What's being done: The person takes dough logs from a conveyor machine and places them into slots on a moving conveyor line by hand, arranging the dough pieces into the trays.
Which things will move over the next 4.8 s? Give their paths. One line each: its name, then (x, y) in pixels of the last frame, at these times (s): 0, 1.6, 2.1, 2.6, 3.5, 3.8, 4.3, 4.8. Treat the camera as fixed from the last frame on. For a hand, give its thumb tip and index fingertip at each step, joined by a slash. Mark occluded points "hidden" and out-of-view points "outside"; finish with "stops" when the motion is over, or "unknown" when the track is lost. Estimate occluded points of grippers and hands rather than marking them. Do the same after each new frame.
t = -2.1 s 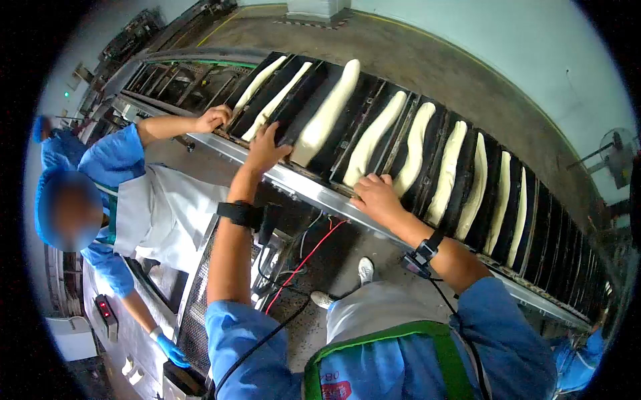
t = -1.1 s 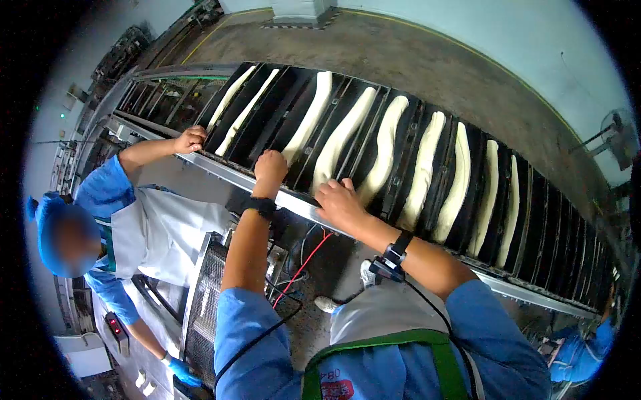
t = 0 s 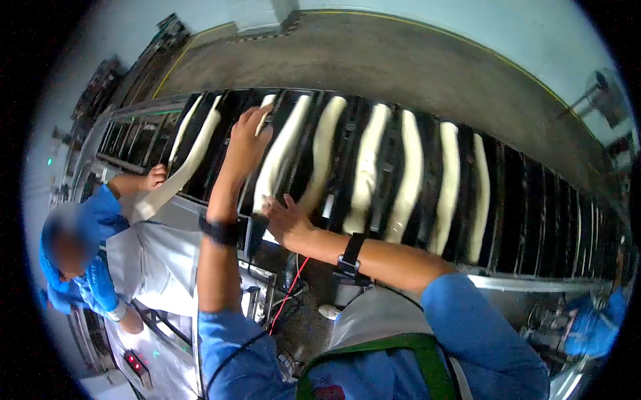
long dough log: hidden (596, 253) (599, 248) (605, 250) (594, 241) (607, 275) (604, 284) hidden
black slotted baking tray: (536, 215) (556, 234) (555, 226) stops
right hand: (275, 225)/(270, 215) (513, 278)/(517, 261) (572, 266)/(578, 263) (579, 262)/(579, 267) (574, 253)/(575, 245) (589, 264)/(590, 272) (579, 283)/(583, 268) (573, 317)/(578, 306)

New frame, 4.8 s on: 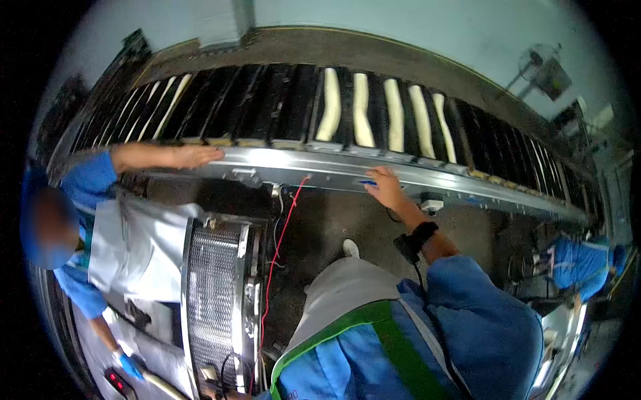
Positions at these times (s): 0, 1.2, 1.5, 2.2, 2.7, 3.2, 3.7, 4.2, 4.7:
long dough log: (209, 375) (229, 178) (383, 102) (369, 123) (300, 69) stops
long dough log: hidden hidden hidden hidden (240, 372) (224, 372) (223, 351) (329, 211) (382, 102)
black slotted baking tray: (491, 145) (468, 142) (464, 143) (430, 140) (405, 137) (380, 128) (358, 119) (358, 97) (358, 97)
left hand: (208, 348)/(197, 351) (328, 164)/(310, 144) (434, 100)/(429, 94) (392, 163)/(392, 158) (297, 265)/(294, 259) (234, 368)/(223, 375) (235, 383)/(222, 382) (313, 237)/(272, 221) (379, 129)/(363, 113)
right hand: (368, 186)/(370, 173) (466, 161)/(470, 149) (483, 179)/(486, 169) (476, 182)/(482, 182) (451, 177)/(457, 180) (427, 169)/(439, 170) (418, 184)/(421, 169) (432, 179)/(431, 167) (459, 170)/(456, 160)

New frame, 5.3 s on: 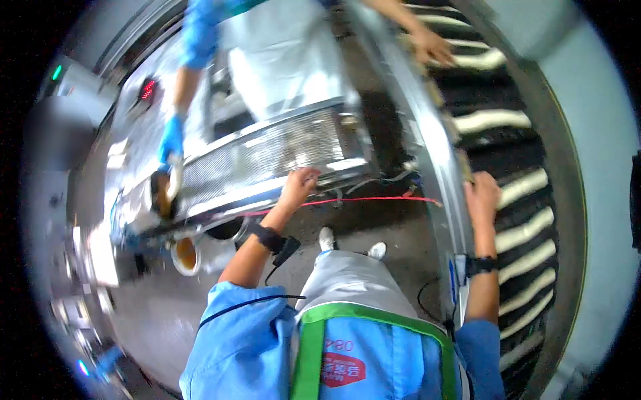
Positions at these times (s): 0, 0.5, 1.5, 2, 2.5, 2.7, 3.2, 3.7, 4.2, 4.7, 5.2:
long dough log: (491, 121) (491, 121) (491, 121) (491, 121) (491, 121) (491, 121) (522, 136) (526, 132) (536, 130) stops
long dough log: hidden hidden (172, 172) (159, 180) outside (521, 73) (545, 167) stops
left hand: (312, 176)/(315, 170) (227, 197)/(227, 192) (177, 184)/(176, 180) (158, 188)/(162, 185) outside (509, 66)/(507, 68) (484, 137)/(489, 130) (483, 134)/(481, 124) (483, 125)/(480, 121) (444, 184)/(448, 178) (304, 262)/(304, 251)
right hand: (464, 179)/(471, 175) (459, 152)/(466, 151) (469, 162)/(476, 165) (474, 171)/(480, 170) (477, 176)/(482, 172) (477, 178)/(482, 172) (506, 262)/(516, 250) (511, 313)/(520, 303) (516, 335)/(522, 327) (500, 351)/(516, 348) (502, 340)/(511, 341)

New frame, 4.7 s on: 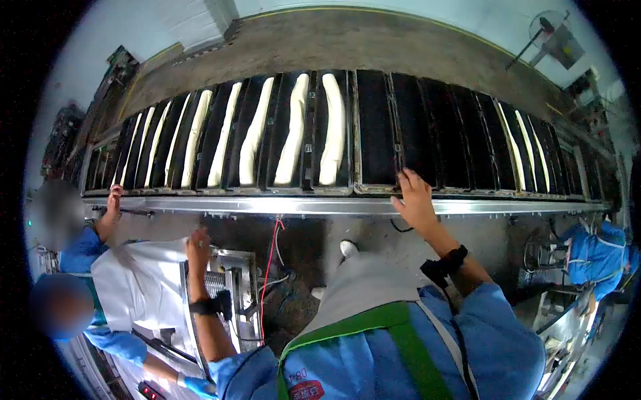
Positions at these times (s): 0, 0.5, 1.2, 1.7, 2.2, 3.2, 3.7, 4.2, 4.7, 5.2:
long dough log: hidden hidden hidden outside outside (362, 96) (384, 103) (389, 121) (418, 103) (423, 116)
left hand: (202, 239)/(200, 232) (243, 350)/(238, 346) (251, 387)/(245, 387) outside outside/(240, 395) (418, 166)/(411, 140) (401, 174)/(395, 175) (423, 204)/(419, 202) (428, 165)/(428, 158) (438, 179)/(437, 175)
right hand: (388, 200)/(394, 176) (384, 190)/(394, 173) (364, 191)/(364, 162) (381, 194)/(377, 167) (423, 203)/(425, 173) (489, 202)/(494, 176) (488, 169)/(487, 144) (410, 143)/(413, 142) (444, 203)/(446, 198) (449, 203)/(446, 202)

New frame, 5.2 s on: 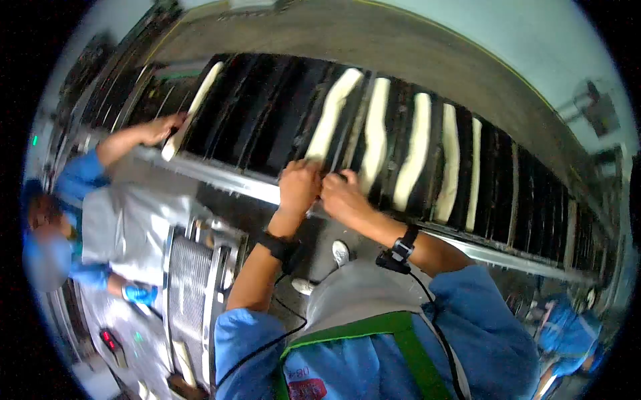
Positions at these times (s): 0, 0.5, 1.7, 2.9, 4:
long dough log: (332, 115) (314, 110) stops
long dough log: hidden hidden (180, 378) (137, 157) (296, 90)
left hand: (314, 174)/(315, 170) (206, 324)/(198, 323) (186, 364)/(184, 363) (161, 176)/(170, 151) (276, 130)/(273, 131)
right hand: (329, 200)/(329, 199) (320, 184)/(322, 172) (316, 180)/(325, 174) (317, 184)/(319, 179) (316, 174)/(316, 173)

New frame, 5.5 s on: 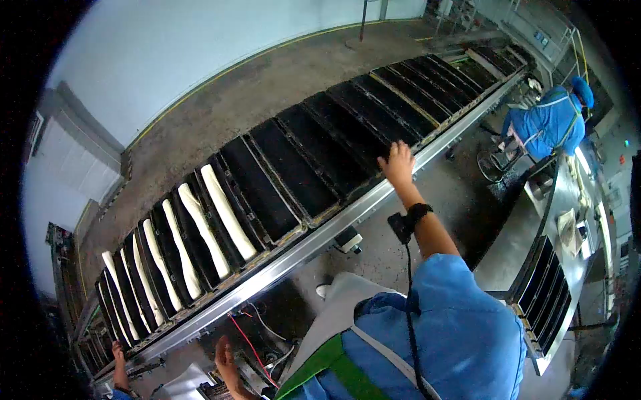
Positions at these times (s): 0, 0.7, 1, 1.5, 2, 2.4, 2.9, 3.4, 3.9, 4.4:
black slotted baking tray: (346, 135) (353, 129) (347, 131) (344, 127) (330, 120) (271, 139) (175, 236) (141, 283) stops
black slotted baking tray: (426, 88) (426, 88) (426, 88) (426, 88) (426, 88) (426, 88) (426, 88) (372, 103) (318, 141) (253, 190)
left hand: (227, 346)/(223, 338) (286, 326)/(278, 318) (309, 306)/(299, 300) (326, 295)/(315, 289) (327, 276)/(317, 269) (327, 291)/(315, 284) (331, 350)/(323, 346) (326, 363)/(316, 356) (342, 375)/(331, 369) outside
right hand: (379, 159)/(394, 142) (409, 134)/(421, 133) (409, 140)/(420, 134) (407, 139)/(420, 133) (376, 161)/(394, 154) (325, 196)/(351, 185) (217, 282)/(234, 268) (346, 152)/(349, 127) (260, 244)/(265, 220) (328, 200)/(316, 172)

